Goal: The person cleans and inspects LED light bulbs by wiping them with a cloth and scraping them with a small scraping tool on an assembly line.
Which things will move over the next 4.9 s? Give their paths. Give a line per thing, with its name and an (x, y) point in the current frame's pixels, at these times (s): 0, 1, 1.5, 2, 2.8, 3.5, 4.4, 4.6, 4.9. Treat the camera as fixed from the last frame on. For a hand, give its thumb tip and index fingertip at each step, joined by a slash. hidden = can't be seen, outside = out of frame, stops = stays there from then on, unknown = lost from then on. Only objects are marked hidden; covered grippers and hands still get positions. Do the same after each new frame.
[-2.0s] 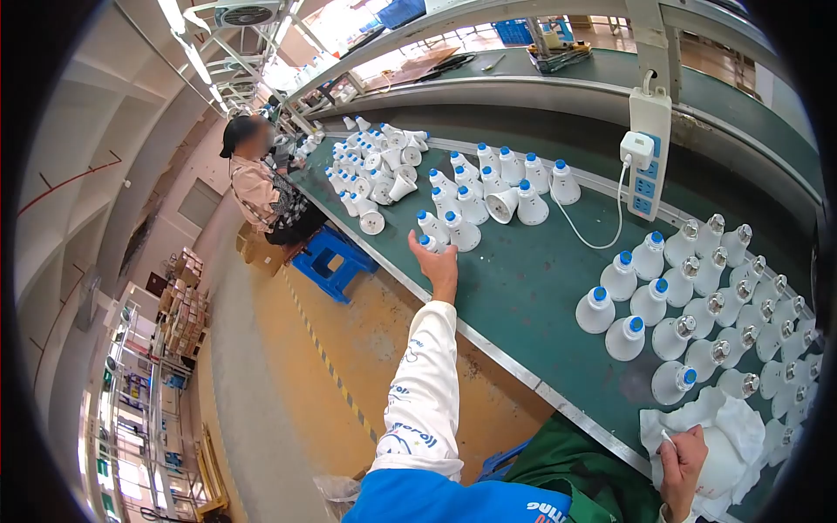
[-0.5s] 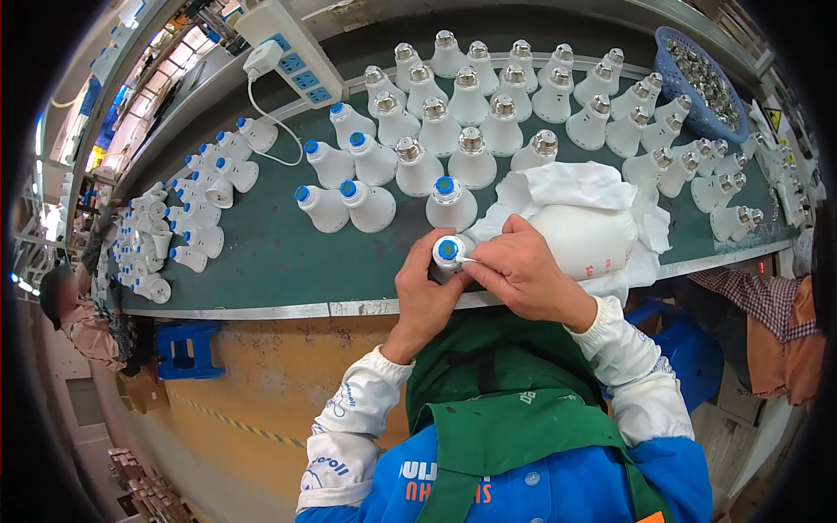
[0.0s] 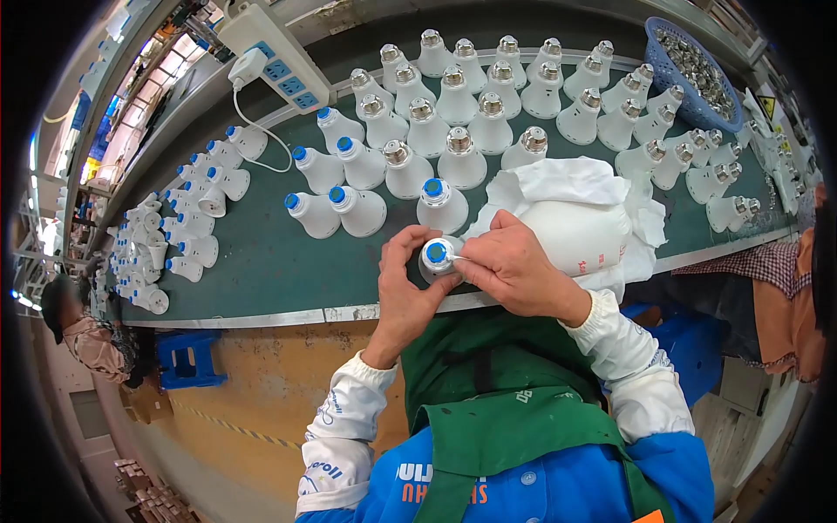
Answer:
white LED bulb with blue tip: (438, 256) (437, 258) (437, 257) (435, 256) (433, 257) (260, 257) (283, 187) stops
white LED bulb with blue tip: (199, 250) (199, 250) (199, 250) (199, 250) (199, 250) (199, 250) (197, 247) (199, 250) (320, 266)
white squeeze bag with nozzle: (566, 237) (567, 236) (567, 235) (567, 235) (569, 237) (557, 244) stops
left hand: (458, 275)/(429, 231) (449, 284)/(432, 235) (444, 286)/(430, 237) (444, 284)/(436, 236) (445, 281)/(436, 239) (266, 257)/(238, 252) (200, 234)/(184, 250) (199, 237)/(184, 247) (324, 273)/(292, 247)

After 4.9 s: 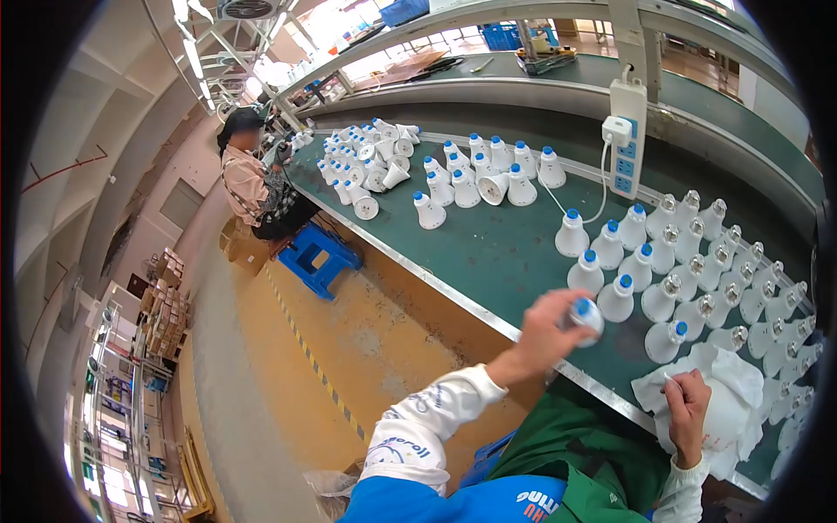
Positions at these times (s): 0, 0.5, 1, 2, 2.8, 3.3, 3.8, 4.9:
white LED bulb with blue tip: (583, 318) (649, 371) (647, 373) (645, 370) (647, 372) (648, 373) (644, 372) (634, 362)
left hand: (586, 326)/(584, 292) (654, 388)/(660, 355) (650, 388)/(660, 357) (643, 393)/(654, 357) (641, 395)/(660, 359) (642, 397)/(664, 358) (636, 393)/(659, 357) (626, 370)/(637, 338)

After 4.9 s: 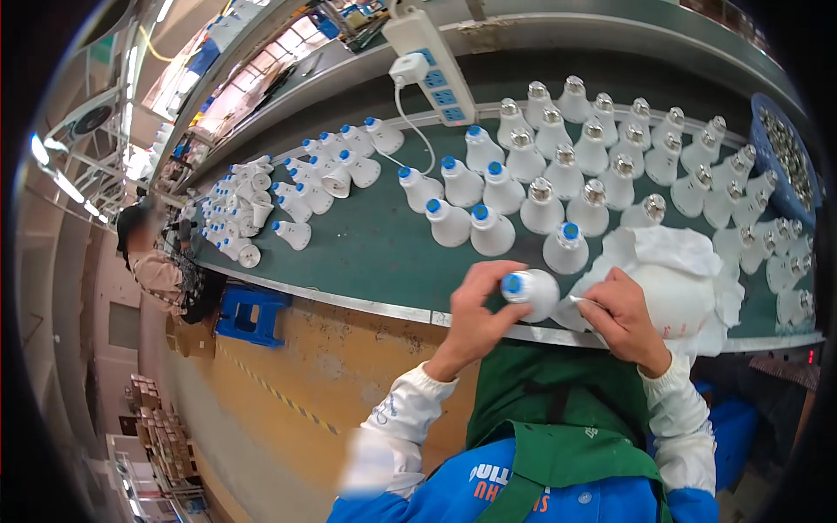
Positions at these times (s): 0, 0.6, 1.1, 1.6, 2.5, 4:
white LED bulb with blue tip: (528, 292) (388, 195) stops
white LED bulb with blue tip: (293, 234) (293, 234) (288, 230) (358, 243) (554, 297) (557, 294)
left hand: (521, 304)/(515, 267) (390, 197)/(362, 185) (299, 222)/(276, 230) (359, 243)/(338, 234) (567, 313)/(553, 281) (560, 319)/(561, 274)
right hand: (582, 309)/(589, 314) (578, 305)/(586, 312) (583, 318)/(576, 296) (577, 312)/(579, 311) (572, 319)/(576, 312) (573, 307)/(581, 307)

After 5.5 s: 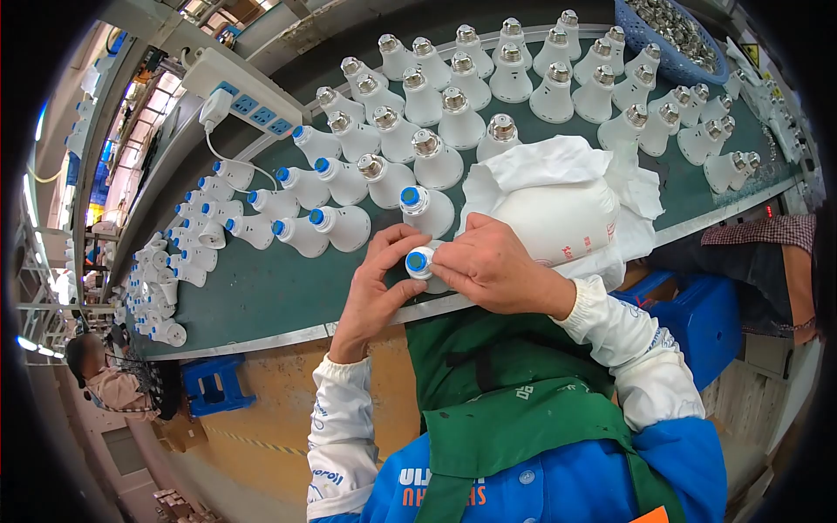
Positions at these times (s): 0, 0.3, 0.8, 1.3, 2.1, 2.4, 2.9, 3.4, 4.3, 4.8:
white LED bulb with blue tip: (422, 264) (422, 263) (422, 263) (408, 269) (275, 248) stops
white squeeze bag with nozzle: (553, 222) (553, 222) (554, 222) (541, 230) (540, 240) (529, 242) (535, 239) (558, 212) (558, 213) (543, 217)
left hand: (431, 295)/(421, 239) (428, 292)/(420, 238) (432, 291)/(421, 242) (406, 292)/(387, 254) (283, 262)/(249, 256) (476, 296)/(448, 237) (478, 254)/(480, 238) (491, 275)/(456, 233) (440, 265)/(450, 257) (427, 261)/(442, 275)
right hand: (436, 270)/(453, 272) (437, 270)/(455, 273) (436, 271)/(451, 271) (448, 284)/(441, 270) (472, 276)/(456, 258) (476, 275)/(456, 267) (511, 280)/(468, 226) (517, 245)/(509, 233) (473, 259)/(483, 247) (454, 273)/(457, 248)

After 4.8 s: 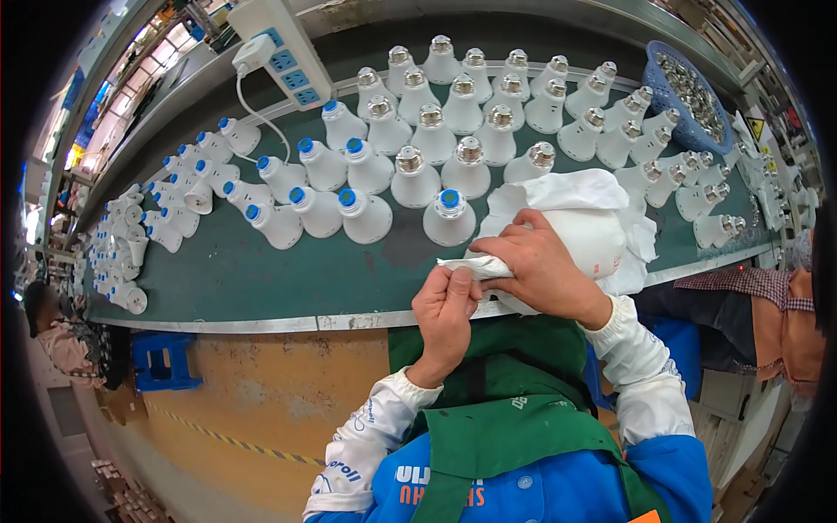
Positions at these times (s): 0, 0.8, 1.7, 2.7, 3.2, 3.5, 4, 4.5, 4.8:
white LED bulb with blue tip: (218, 175) (218, 175) (218, 175) (429, 279) (439, 276) stops
left hand: (457, 267)/(468, 284) (485, 269)/(470, 257) (211, 197)/(191, 195) (426, 287)/(413, 253) (454, 285)/(435, 253) (458, 283)/(436, 253) (459, 282)/(433, 252) (464, 284)/(438, 249) (457, 288)/(438, 246)
right hand: (478, 283)/(484, 259) (488, 271)/(490, 261) (474, 279)/(478, 263) (480, 281)/(480, 258) (476, 298)/(500, 285) (479, 295)/(503, 290) (479, 295)/(499, 288) stops

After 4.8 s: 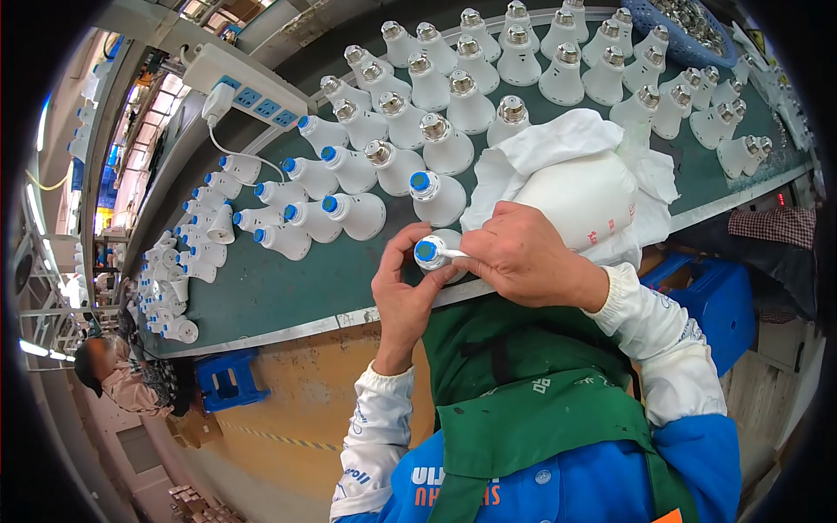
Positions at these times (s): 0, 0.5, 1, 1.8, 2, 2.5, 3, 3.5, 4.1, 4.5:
white LED bulb with blue tip: (435, 254) (436, 252) (435, 252) (435, 253) (436, 251) (435, 250) (437, 252) (435, 248) (345, 191) (372, 226)
left hand: (449, 268)/(423, 229) (451, 275)/(421, 226) (446, 278)/(421, 227) (451, 276)/(424, 228) (449, 275)/(420, 223) (444, 272)/(423, 232) (455, 269)/(425, 237) (448, 260)/(409, 240) (347, 210)/(295, 184) (381, 239)/(336, 214)
right hand: (463, 265)/(483, 259) (459, 259)/(482, 257) (460, 258)/(479, 256) (464, 262)/(480, 259) (462, 264)/(483, 260) (461, 263)/(483, 261) (462, 263)/(479, 260) (468, 280)/(489, 272) (467, 281)/(494, 276) (468, 287)/(497, 280)

